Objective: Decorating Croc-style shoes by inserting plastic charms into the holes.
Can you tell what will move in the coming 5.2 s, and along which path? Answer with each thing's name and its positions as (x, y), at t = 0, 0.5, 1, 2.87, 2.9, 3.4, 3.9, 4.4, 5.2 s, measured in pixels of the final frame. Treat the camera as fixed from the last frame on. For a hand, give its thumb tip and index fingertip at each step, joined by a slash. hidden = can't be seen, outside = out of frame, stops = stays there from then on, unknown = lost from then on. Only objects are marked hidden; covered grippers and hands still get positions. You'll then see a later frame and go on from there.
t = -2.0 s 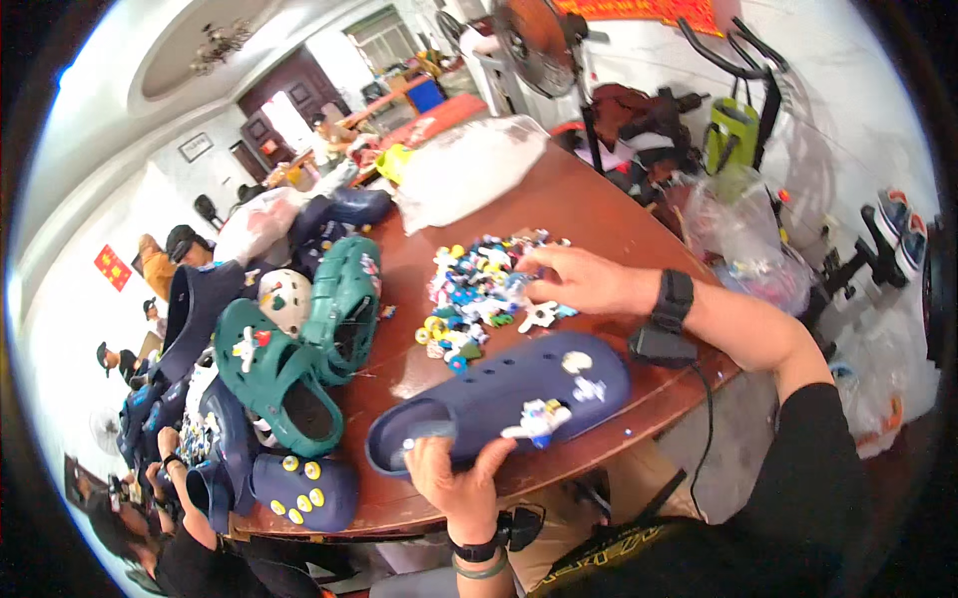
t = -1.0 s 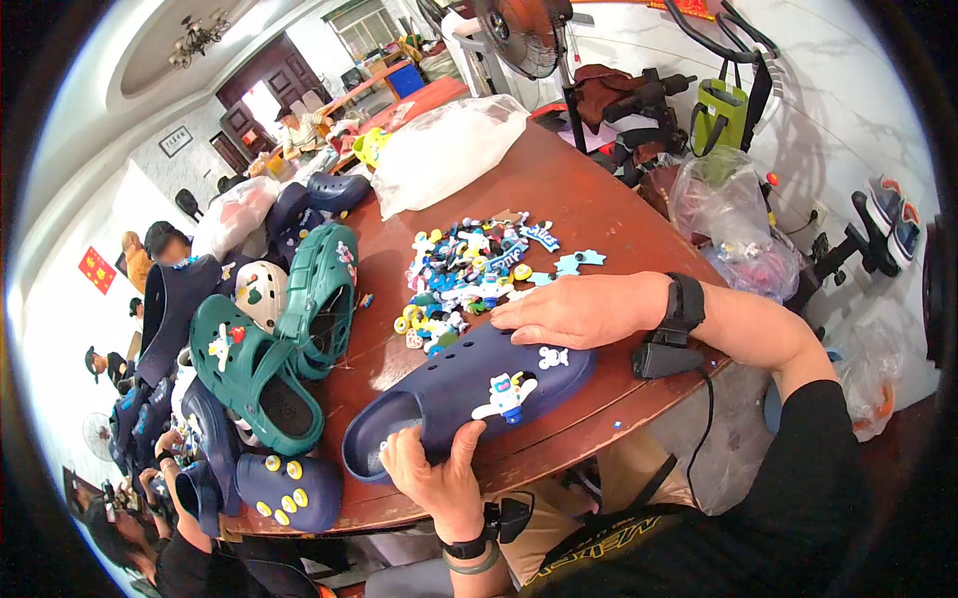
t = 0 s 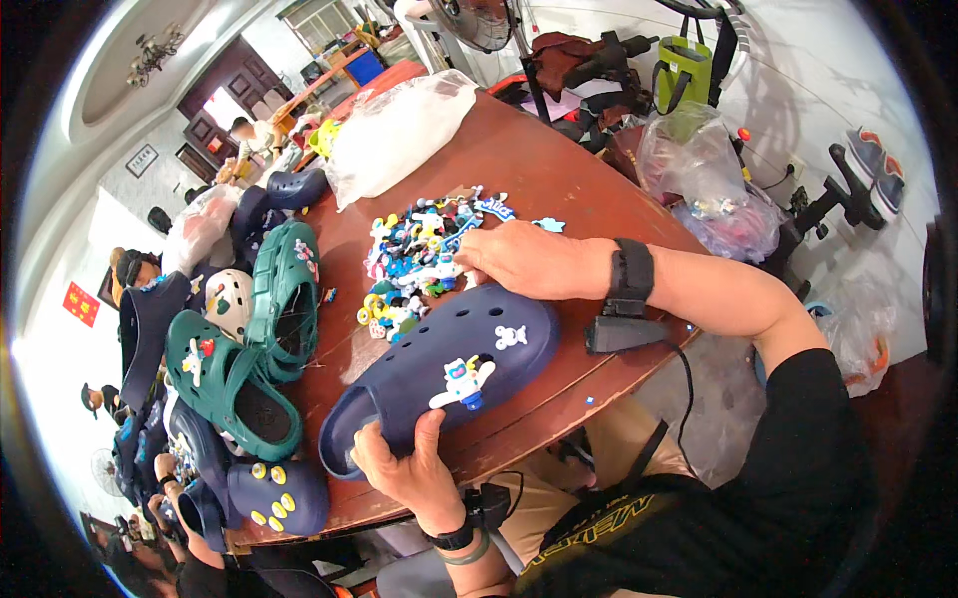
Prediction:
navy blue clog: (442, 375) (424, 378) (430, 374) (433, 400) (432, 401) (431, 402) (425, 405) (435, 407) (434, 410)
small white bunny charm: (510, 336) (497, 321) (486, 261) hidden hidden hidden hidden hidden hidden
white and blue astronaut charm: (463, 383) (463, 383) (463, 383) (410, 344) (410, 344) (383, 368) (395, 378) (409, 379) (416, 382)
left hand: (439, 408)/(387, 418) (423, 402)/(385, 409) (439, 401)/(388, 414) (493, 443)/(447, 454) (493, 442)/(448, 453) (495, 443)/(449, 451) (487, 437)/(443, 447) (482, 438)/(435, 446) (483, 444)/(430, 451)
right hand: (463, 265)/(468, 268) (495, 353)/(440, 309) (462, 277)/(460, 273) (442, 348)/(427, 323) (445, 344)/(430, 321) (426, 373)/(414, 347) (452, 365)/(414, 353) (454, 367)/(440, 367) (463, 360)/(462, 352)

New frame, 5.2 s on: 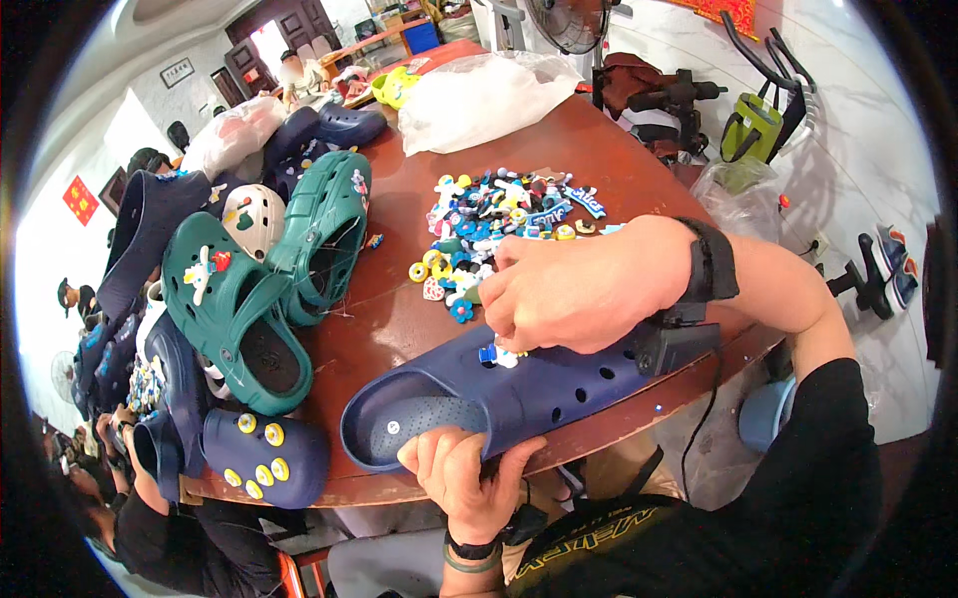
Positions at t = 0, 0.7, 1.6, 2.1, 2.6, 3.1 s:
navy blue clog: (497, 390) (511, 371) (489, 369) stops
white and blue astronaut charm: (500, 354) (481, 324) stops
yellow ring charm: (564, 233) (564, 233) (564, 233) (562, 234) (573, 267) (563, 277)
left hand: (540, 435)/(488, 435) (515, 441)/(458, 447) (471, 429)/(399, 425) (460, 428)/(414, 419) (485, 427)/(427, 424) (488, 425)/(431, 416)
right hand: (547, 340)/(544, 332) (599, 226)/(592, 223) (568, 228)/(564, 222) (567, 242)/(568, 238) (579, 273)/(558, 268) (565, 294)/(549, 283)

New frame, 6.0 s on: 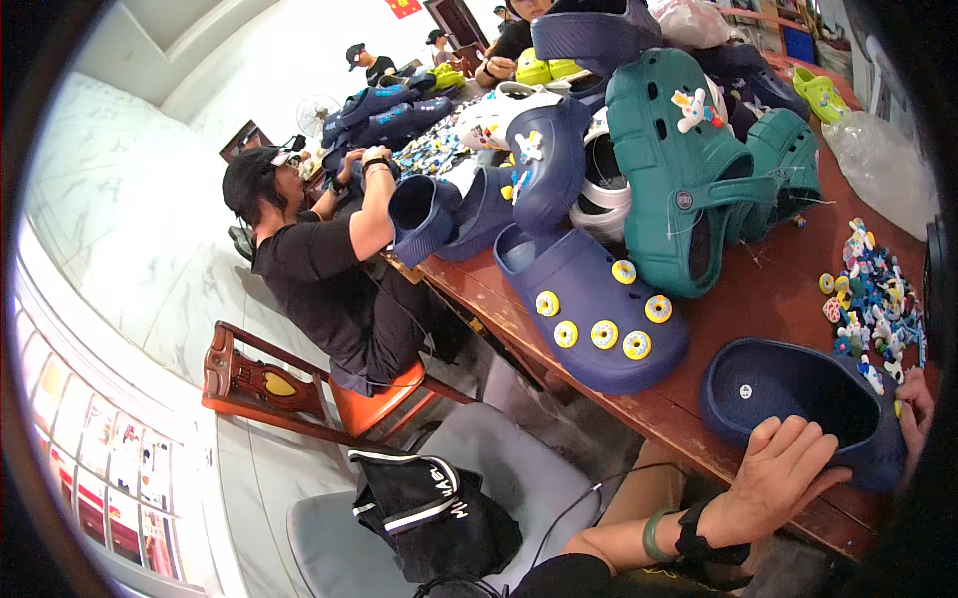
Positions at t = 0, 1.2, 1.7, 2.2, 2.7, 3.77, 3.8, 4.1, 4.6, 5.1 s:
navy blue clog: (816, 413) (822, 408) (802, 402) (799, 387) (801, 360) (817, 399) (817, 400) (824, 399) (826, 394) (821, 391)
yellow ring charm: hidden (878, 388) (873, 390) (897, 378) stops
left hand: (836, 471)/(832, 437) (816, 447)/(801, 424) (774, 429)/(752, 394) (776, 431)/(741, 385) (780, 403)/(752, 361) (765, 451)/(766, 416) (766, 452)/(767, 416) (776, 452)/(780, 417) (777, 433)/(778, 399) (775, 427)/(768, 387)
right hand: (902, 409)/(896, 402) (880, 401)/(876, 383) (865, 409)/(865, 377) (845, 488)/(862, 463) (842, 473)/(851, 446) (926, 319)/(925, 308) (924, 315)/(921, 300) (901, 316)/(898, 289) (918, 319)/(913, 305) unknown

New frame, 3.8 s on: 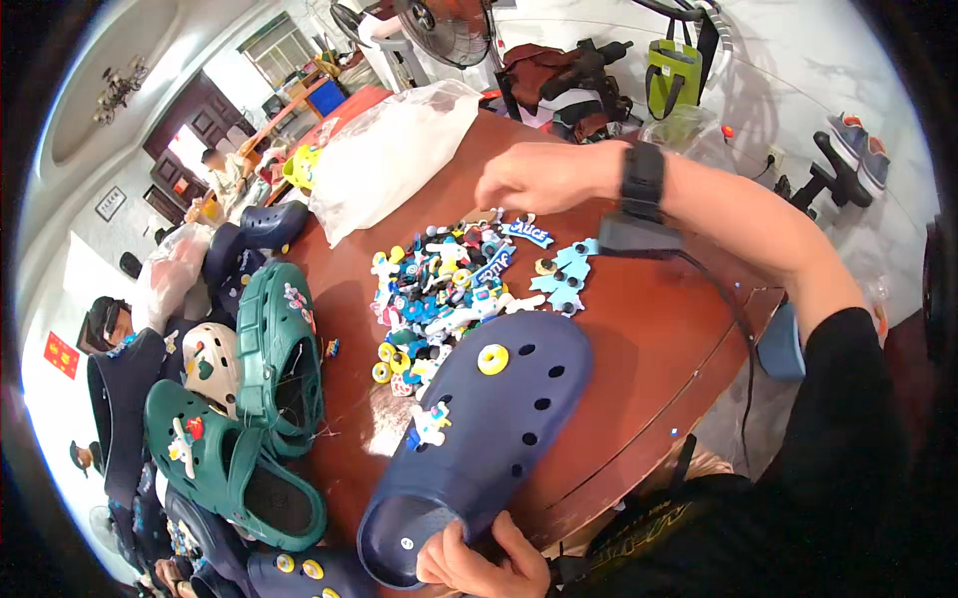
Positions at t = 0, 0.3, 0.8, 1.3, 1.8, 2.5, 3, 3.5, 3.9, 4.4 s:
navy blue clog: (477, 438) (475, 439) (468, 441) (465, 439) (462, 442) (465, 441) (466, 440) (467, 442) (466, 442) (458, 451)
blue Alice banner charm: (528, 232) (528, 232) (528, 232) (528, 232) (528, 232) (528, 232) (527, 234) (517, 226) (503, 310) (495, 470)
left hand: (494, 512)/(445, 520) (495, 510)/(450, 513) (473, 509)/(426, 516) (463, 512)/(414, 516) (461, 514)/(412, 520) (467, 511)/(418, 517) (467, 513)/(417, 521) (470, 512)/(420, 521) (474, 505)/(426, 512) (483, 499)/(433, 505)
right hand: (502, 209)/(487, 204) (491, 238)/(468, 226) (497, 225)/(484, 221) (524, 181)/(520, 207) (527, 194)/(526, 215) (539, 189)/(541, 200) (533, 252)/(527, 233) (531, 225)/(527, 222) (531, 307)/(519, 295) (536, 435)/(510, 444)

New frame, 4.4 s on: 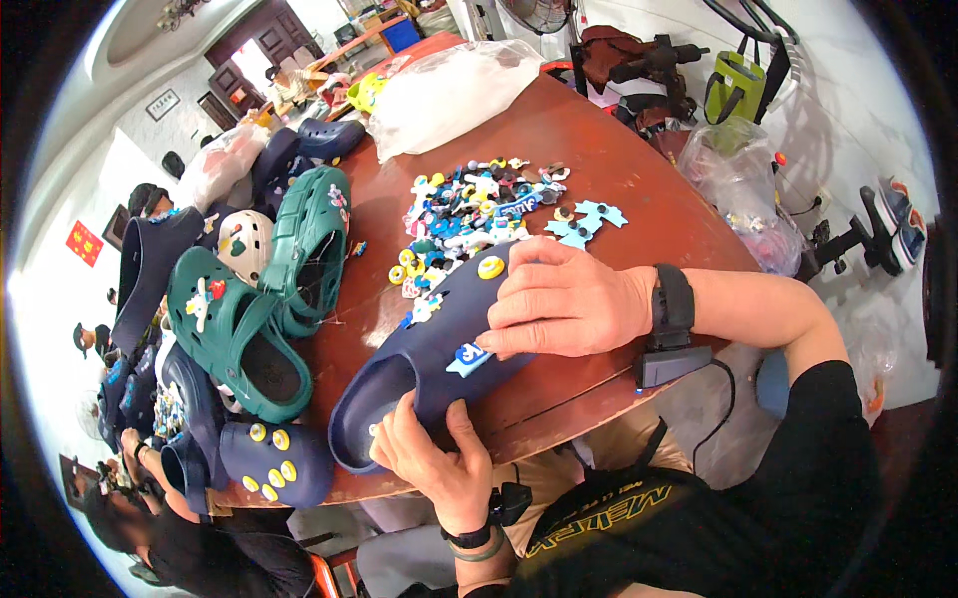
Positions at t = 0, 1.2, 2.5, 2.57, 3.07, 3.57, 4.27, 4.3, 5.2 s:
navy blue clog: (446, 351) (441, 367) (435, 361) (435, 361) (434, 366) (434, 371) (450, 345) (449, 347) (456, 341)
blue Alice banner charm: (470, 357) (488, 377) (482, 336) (481, 336) (492, 331) (500, 330) (487, 328) (487, 329) (502, 327)
left hand: (455, 404)/(409, 395) (484, 403)/(457, 396) (476, 390)/(447, 381) unknown
right hand: (516, 346)/(490, 342) (549, 337)/(513, 346) (543, 349)/(516, 347) (550, 344)/(520, 344) (551, 325)/(527, 325) (556, 319)/(536, 316) (524, 329)/(514, 322) (529, 335)/(516, 328) (564, 176)/(562, 175)

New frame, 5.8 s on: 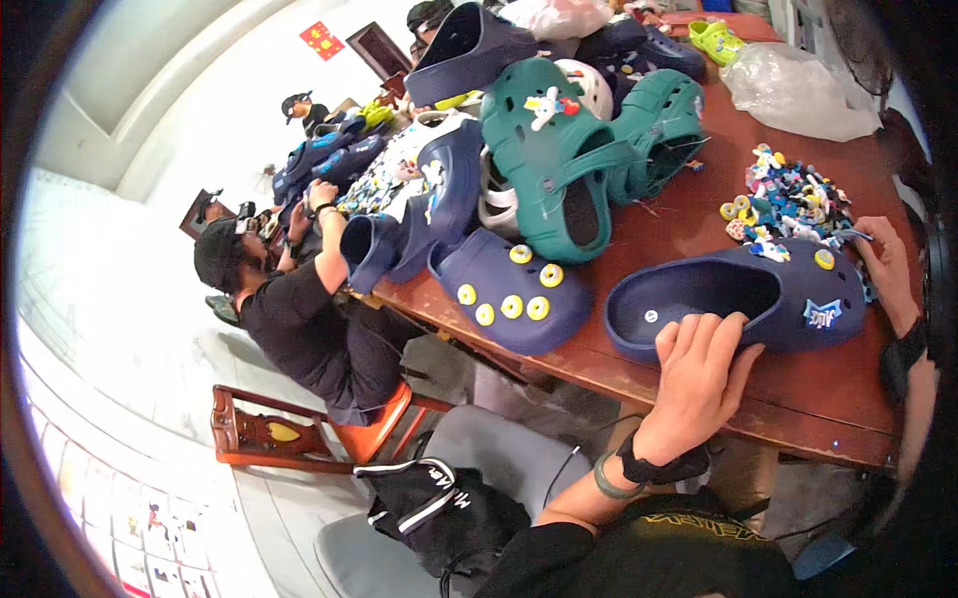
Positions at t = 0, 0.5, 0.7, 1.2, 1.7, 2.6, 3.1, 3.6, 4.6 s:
navy blue clog: (738, 303) (745, 295) (738, 294) (738, 296) (737, 296) (745, 329) (739, 320) (742, 317) (744, 311)
blue Alice banner charm: (847, 235) (844, 288) (831, 291) (848, 278) (850, 292) hidden hidden hidden (902, 239)
small dark green charm: hidden hidden hidden hidden hidden hidden hidden (865, 237) (837, 316)
left hand: (750, 348)/(740, 316) (705, 348)/(685, 312) (698, 347)/(672, 311) (700, 349)/(675, 315) (701, 351)/(678, 319) (746, 380)/(731, 350) (741, 363)/(727, 333) (743, 361)/(729, 332) (697, 354)/(676, 320)
right hand: (862, 241)/(862, 232) (852, 290)/(836, 281) (834, 303)/(829, 291) (844, 293)/(835, 287) (847, 331)/(844, 307) (878, 265)/(877, 247) (858, 252)/(860, 238) (861, 249)/(863, 229) (844, 335)/(847, 319)

